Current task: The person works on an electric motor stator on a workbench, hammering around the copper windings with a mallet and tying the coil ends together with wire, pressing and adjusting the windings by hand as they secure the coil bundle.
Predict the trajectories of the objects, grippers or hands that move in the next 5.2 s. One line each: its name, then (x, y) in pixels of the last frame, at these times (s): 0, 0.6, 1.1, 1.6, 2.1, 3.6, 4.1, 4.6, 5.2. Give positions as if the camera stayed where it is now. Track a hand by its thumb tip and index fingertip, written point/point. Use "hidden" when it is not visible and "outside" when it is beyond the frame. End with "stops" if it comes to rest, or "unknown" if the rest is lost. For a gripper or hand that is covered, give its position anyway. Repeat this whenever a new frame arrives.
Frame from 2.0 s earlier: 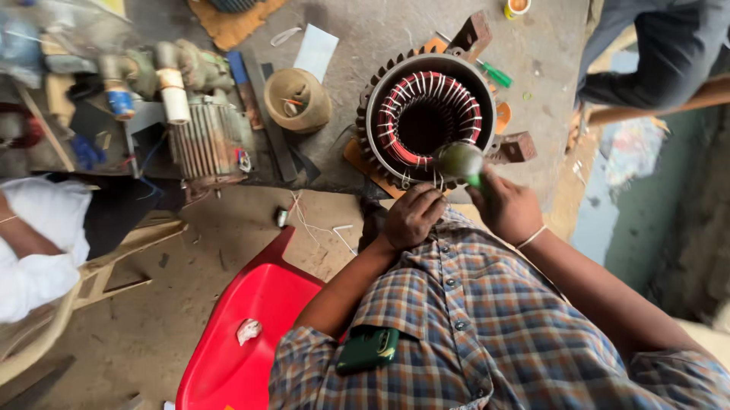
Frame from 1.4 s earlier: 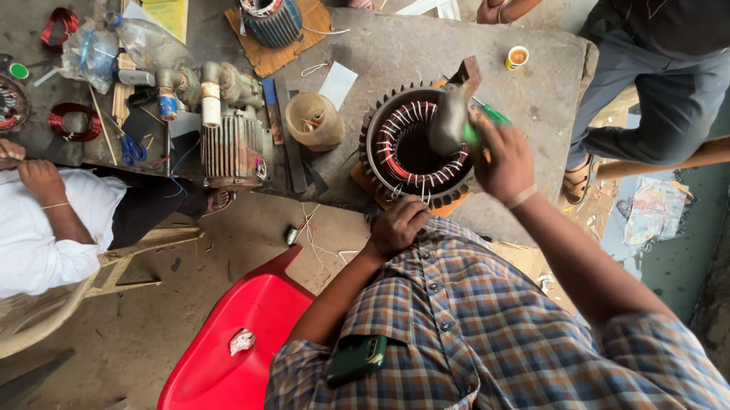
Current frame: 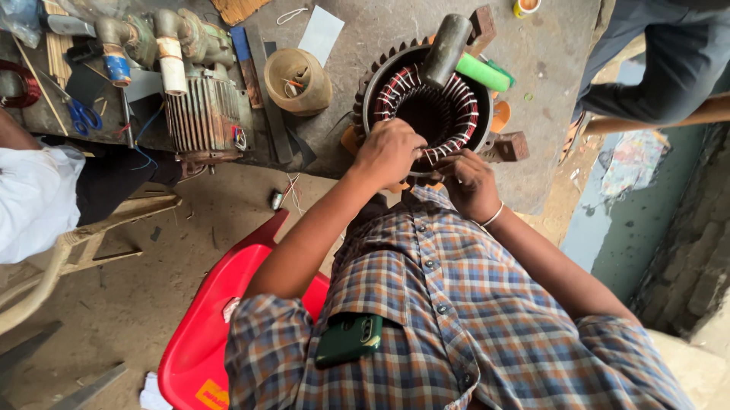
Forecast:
mallet with green handle: (459, 58) (459, 58) (459, 58) (459, 58) (459, 56) (447, 166) (527, 154) (466, 112) (467, 90)
white tying wire: (431, 158) (432, 158) (433, 171) (427, 150) (442, 145) (438, 133) (436, 154) (448, 172) (454, 177)
left hand: (420, 149)/(421, 146) (430, 166)/(419, 154) (428, 159)/(419, 151) (431, 159)/(425, 147) (431, 135)/(440, 126) (432, 112)/(439, 106) (457, 185)/(444, 166) (439, 219)/(453, 181) (438, 231)/(469, 202)
right hand: (436, 174)/(442, 172) (439, 186)/(431, 176) (421, 156)/(427, 153) (439, 144)/(440, 137) (459, 91)/(476, 52) (450, 181)/(457, 177) (518, 177)/(522, 170) (479, 131)/(490, 124) (470, 112)/(485, 109)

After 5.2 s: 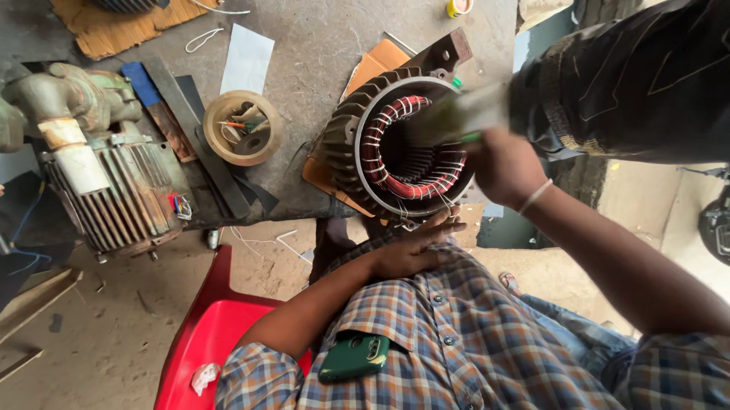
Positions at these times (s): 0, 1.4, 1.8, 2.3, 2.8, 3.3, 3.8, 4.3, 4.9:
mallet with green handle: (459, 123) (479, 145) (432, 74) (451, 94) stops
white tying wire: (446, 202) (432, 190) (441, 195) (440, 196) (429, 180) (422, 174) (432, 179) (412, 151) (406, 155)
left hand: (445, 261)/(467, 224) (446, 238)/(442, 198) (466, 246)/(466, 215) (479, 253)/(475, 215) (416, 162)/(422, 160) (409, 162)/(409, 156) (422, 170)/(420, 156) (409, 140)/(412, 128) (389, 141)/(392, 131)
right hand: (459, 140)/(470, 133) (472, 160)/(486, 133) (431, 93)/(443, 61) (429, 184)/(421, 176) (443, 197)/(440, 200) (441, 202)/(433, 196) (441, 217)/(439, 204) (440, 209)/(441, 201) (479, 51)/(481, 44)

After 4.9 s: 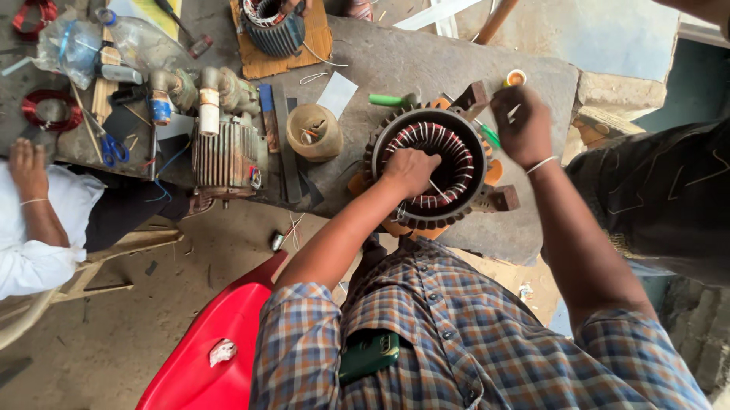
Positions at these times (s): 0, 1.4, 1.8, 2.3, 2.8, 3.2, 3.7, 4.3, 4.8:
mallet with green handle: (400, 101) (429, 90) (396, 172) (489, 251) (473, 218) (468, 200) (466, 164) (446, 149) (440, 173)
white tying wire: (437, 188) (430, 195) (417, 201) (440, 192) (442, 188) (437, 181) (449, 215) (469, 235) (472, 237)
left hand: (424, 173)/(428, 166) (417, 174)/(425, 167) (428, 175)/(428, 161) (426, 160)/(430, 157) (428, 157)/(433, 150) (426, 150)/(434, 136) (472, 265)/(470, 232) (459, 292)/(487, 269) (462, 284)/(488, 276)
right hand: (497, 105)/(499, 100) (440, 93)/(437, 91) (409, 192)/(413, 170) (463, 243)/(465, 237) (465, 232)/(465, 225) (471, 219)/(477, 218) (481, 187)/(491, 170) (462, 162)/(470, 154) (453, 189)/(474, 188)

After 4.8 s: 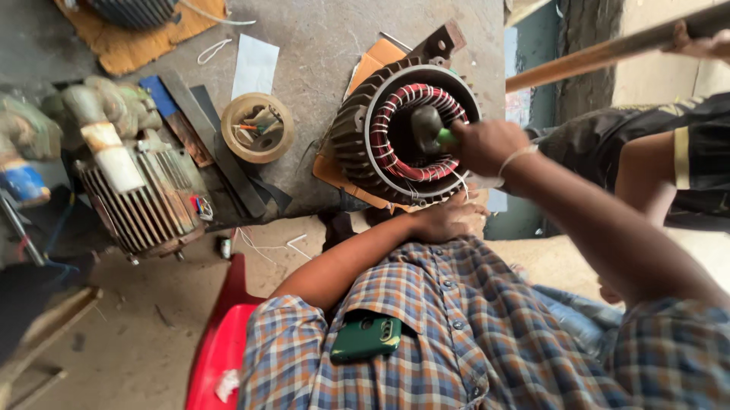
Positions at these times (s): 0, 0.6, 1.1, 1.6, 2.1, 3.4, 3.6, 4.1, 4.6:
mallet with green handle: (433, 132) (438, 106) (498, 156) (461, 57) (458, 72) stops
white tying wire: (462, 182) (462, 183) (450, 175) (441, 168) (441, 170) (433, 146) (427, 149) (442, 147) (456, 137)
left hand: (469, 231)/(488, 215) (465, 226)/(482, 212) (457, 218)/(473, 207) (457, 205)/(464, 187) (466, 204)/(465, 182) (418, 138)/(415, 134) (405, 133)/(412, 122) (471, 82)/(491, 66) (386, 137)/(394, 128)
right hand: (442, 143)/(461, 135) (446, 136)/(463, 122) (486, 177)/(495, 172) (446, 79)/(453, 52) (440, 134)/(422, 130) (450, 179)/(443, 173) (453, 182)/(446, 174) (456, 142)/(447, 129) (470, 135)/(466, 130)

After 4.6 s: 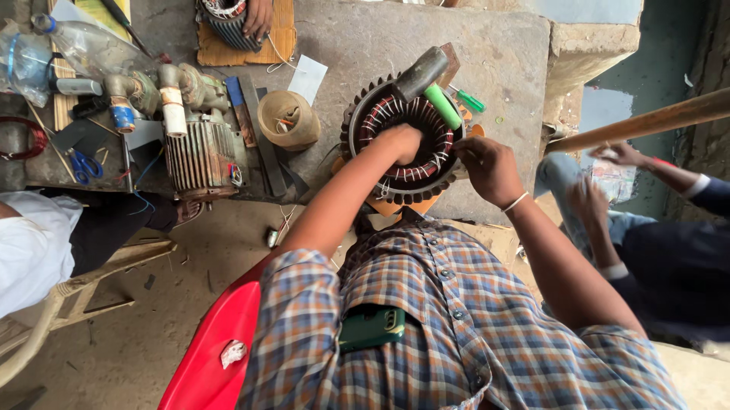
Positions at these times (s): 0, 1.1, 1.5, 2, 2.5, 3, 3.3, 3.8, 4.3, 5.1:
mallet with green handle: (429, 84) (429, 84) (429, 84) (429, 84) (429, 84) (429, 84) (429, 84) (428, 82) (470, 184) (475, 189)
white tying wire: (447, 153) (439, 174) (437, 169) (435, 168) (437, 164) (430, 151) (441, 140) (432, 163) (434, 148) (439, 148)
left hand: (401, 152)/(412, 147) (424, 133)/(431, 131) (427, 163)/(431, 157) (426, 163)/(431, 159) (433, 158)/(433, 156) (422, 140)/(421, 119) (439, 143)/(439, 122) (421, 155)/(431, 150) (408, 145)/(405, 151) (410, 141)/(408, 146)
right hand: (461, 153)/(458, 148) (439, 172)/(445, 166) (444, 180)/(446, 178) (438, 181)/(441, 176) (446, 185)/(434, 169) (439, 185)/(431, 173) (441, 156)/(440, 149) (429, 113)/(450, 95) (468, 201)/(469, 206) (461, 209)/(463, 199)

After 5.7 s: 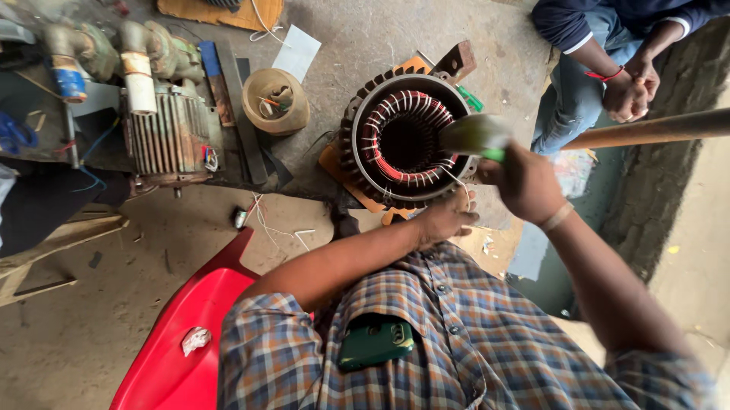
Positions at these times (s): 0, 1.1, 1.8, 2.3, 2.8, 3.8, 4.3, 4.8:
mallet with green handle: (479, 140) (421, 119) (482, 179) (533, 130) (494, 77) (472, 78) stops
white tying wire: (456, 180) (477, 198) (472, 202) (444, 182) (442, 179) (397, 192) stops
left hand: (478, 218)/(466, 191) (478, 263)/(490, 211) (465, 249)/(481, 201) (444, 214)/(438, 195) (436, 200)/(431, 193) (399, 210)/(400, 207) (367, 205)/(369, 202) (375, 202)/(378, 193)
right hand: (483, 163)/(498, 154) (439, 156)/(442, 117) (491, 210)/(498, 187) (530, 150)/(544, 129) (489, 104)/(489, 77) (497, 78)/(465, 83) (341, 361)/(341, 318) outside

